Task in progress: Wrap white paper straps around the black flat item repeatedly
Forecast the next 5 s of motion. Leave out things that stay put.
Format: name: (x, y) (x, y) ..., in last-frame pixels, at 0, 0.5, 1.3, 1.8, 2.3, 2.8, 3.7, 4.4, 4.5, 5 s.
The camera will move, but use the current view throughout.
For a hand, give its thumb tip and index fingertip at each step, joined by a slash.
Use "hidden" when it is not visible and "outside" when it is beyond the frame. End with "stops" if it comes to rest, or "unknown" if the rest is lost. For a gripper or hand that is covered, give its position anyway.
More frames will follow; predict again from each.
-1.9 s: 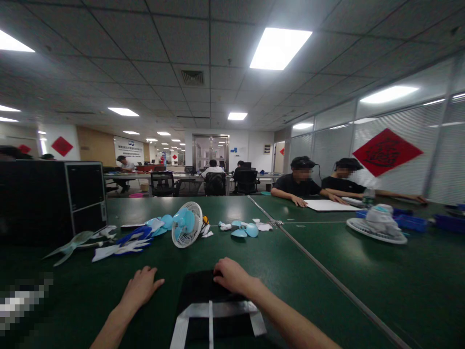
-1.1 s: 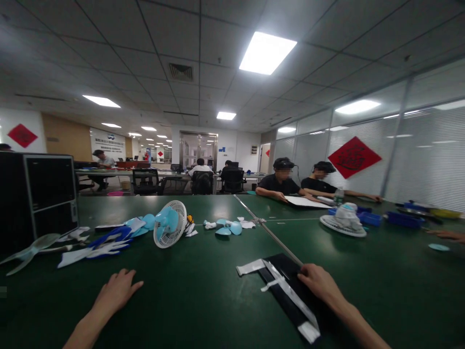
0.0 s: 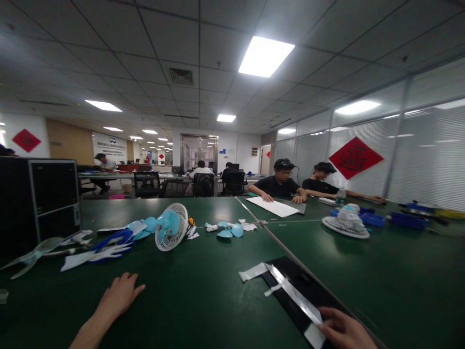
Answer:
black flat plastic base: (302, 294) (302, 294) (302, 294) (295, 293) (284, 310) (211, 315) (206, 315) (203, 313) (203, 314) (199, 315)
white paper strap piece: (288, 287) (281, 251) (267, 250) (263, 247) (263, 247) (263, 247) (261, 246) (274, 231) (271, 230) (220, 244)
left hand: (141, 287)/(137, 277) (141, 286)/(137, 277) (142, 286)/(138, 276) (141, 286)/(138, 277) (142, 285)/(139, 275) (157, 279)/(153, 268) (180, 316)/(182, 280) (180, 313)/(182, 279) (180, 312)/(182, 279) (165, 258)/(172, 255)
right hand: (319, 321)/(312, 313) (303, 276)/(297, 276) (276, 260)/(274, 256) (301, 275)/(302, 277) (304, 307)/(302, 308) (217, 299)/(213, 294) (258, 256)/(260, 257) (283, 241)/(281, 245) (279, 238)/(276, 239) (248, 256)/(245, 258)

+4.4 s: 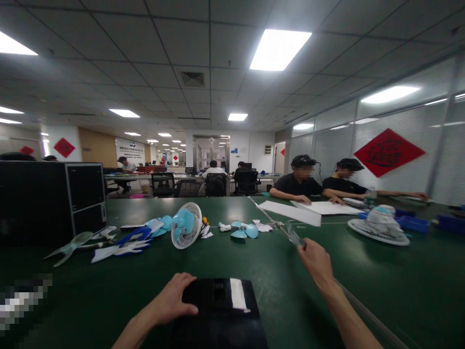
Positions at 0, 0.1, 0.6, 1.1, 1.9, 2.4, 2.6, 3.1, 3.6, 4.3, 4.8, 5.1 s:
white paper strap piece: (292, 234) (289, 233) (234, 246) (218, 270) (217, 324) (217, 325) (218, 324) (216, 315) (215, 316) (210, 315) stops
left hand: (196, 312)/(197, 278) (196, 312)/(197, 278) (181, 256)/(187, 254) (189, 265)/(193, 270) (188, 331)/(180, 330) (183, 333)/(178, 325) (183, 333)/(179, 324) (182, 324)/(179, 315) (194, 309)/(198, 308) (198, 323)/(207, 317) stops
right hand: (302, 245)/(300, 249) (298, 242)/(295, 242) (264, 260)/(261, 261) (250, 281)/(247, 284) (255, 321)/(251, 322) (256, 323)/(254, 311) (256, 323)/(255, 311) (248, 309)/(250, 303) (249, 310)/(250, 303) outside/(201, 329) outside/(204, 346) outside/(204, 324)

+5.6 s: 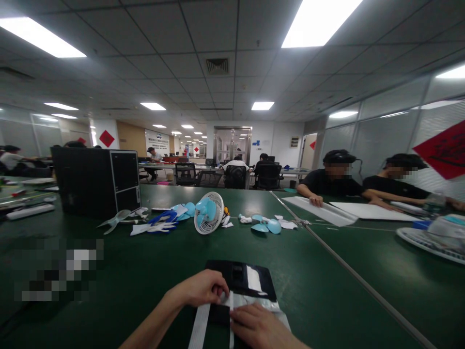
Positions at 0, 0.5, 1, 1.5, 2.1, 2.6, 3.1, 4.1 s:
left hand: (219, 306)/(229, 299) (224, 305)/(230, 298) (215, 305)/(220, 299) (207, 303)/(212, 300) (193, 262)/(194, 250) stops
right hand: outside/(225, 329) (238, 347)/(225, 307) (252, 313)/(246, 317) (273, 308)/(267, 315) (280, 278)/(276, 279) (281, 280)/(277, 281) (280, 280)/(277, 281) (241, 272)/(239, 267)

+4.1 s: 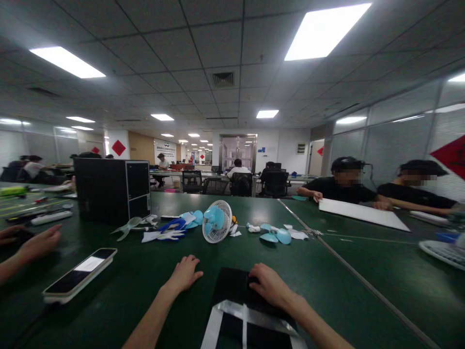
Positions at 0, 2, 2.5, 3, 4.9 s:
black flat plastic base: (251, 312) (369, 320) (369, 320) (369, 320) (326, 332)
white paper strap piece: (250, 314) (344, 303) (344, 303) hidden (303, 257)

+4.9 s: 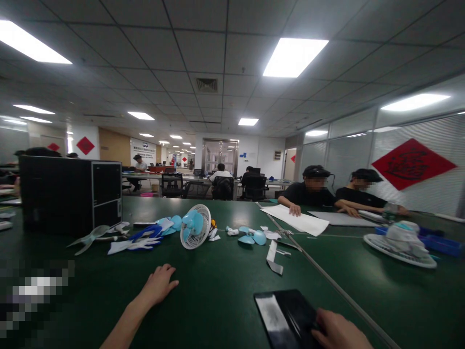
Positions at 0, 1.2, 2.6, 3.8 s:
black flat plastic base: (292, 324) (224, 312) (220, 315) (220, 315)
white paper strap piece: (275, 256) (277, 252) (240, 257) (222, 312)
left hand: (176, 283)/(176, 270) (204, 318)/(205, 280) (199, 302)/(201, 273) (199, 310)/(188, 314)
right hand: (310, 326)/(308, 326) (274, 264)/(276, 262) (268, 273)/(264, 278) (253, 315)/(252, 318)

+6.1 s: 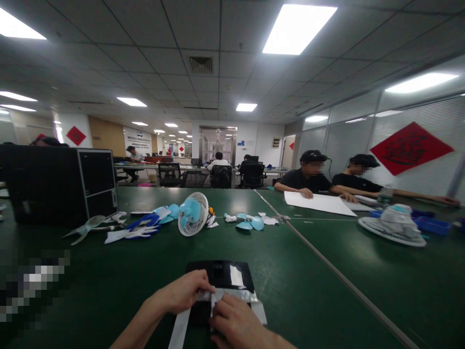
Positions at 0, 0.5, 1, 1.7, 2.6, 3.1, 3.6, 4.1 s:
black flat plastic base: (217, 297) (217, 297) (217, 297) (217, 297) (217, 297) (217, 297) (219, 297) (281, 283)
white paper strap piece: (217, 296) (217, 295) (216, 295) (217, 295) (218, 295) (219, 295) (218, 295) (275, 278)
left hand: (201, 294)/(216, 299) (199, 295)/(216, 298) (199, 296)/(213, 301) (200, 295)/(212, 300) (189, 297)/(195, 298) (193, 275)/(189, 280) (162, 263)/(161, 256) (163, 265)/(162, 258)
right hand: (213, 344)/(211, 327) (209, 330)/(213, 334) (214, 323)/(209, 315) (214, 332)/(210, 323) (247, 299)/(241, 305) (248, 285)/(244, 287) (219, 275)/(217, 266) (289, 265)/(290, 267)

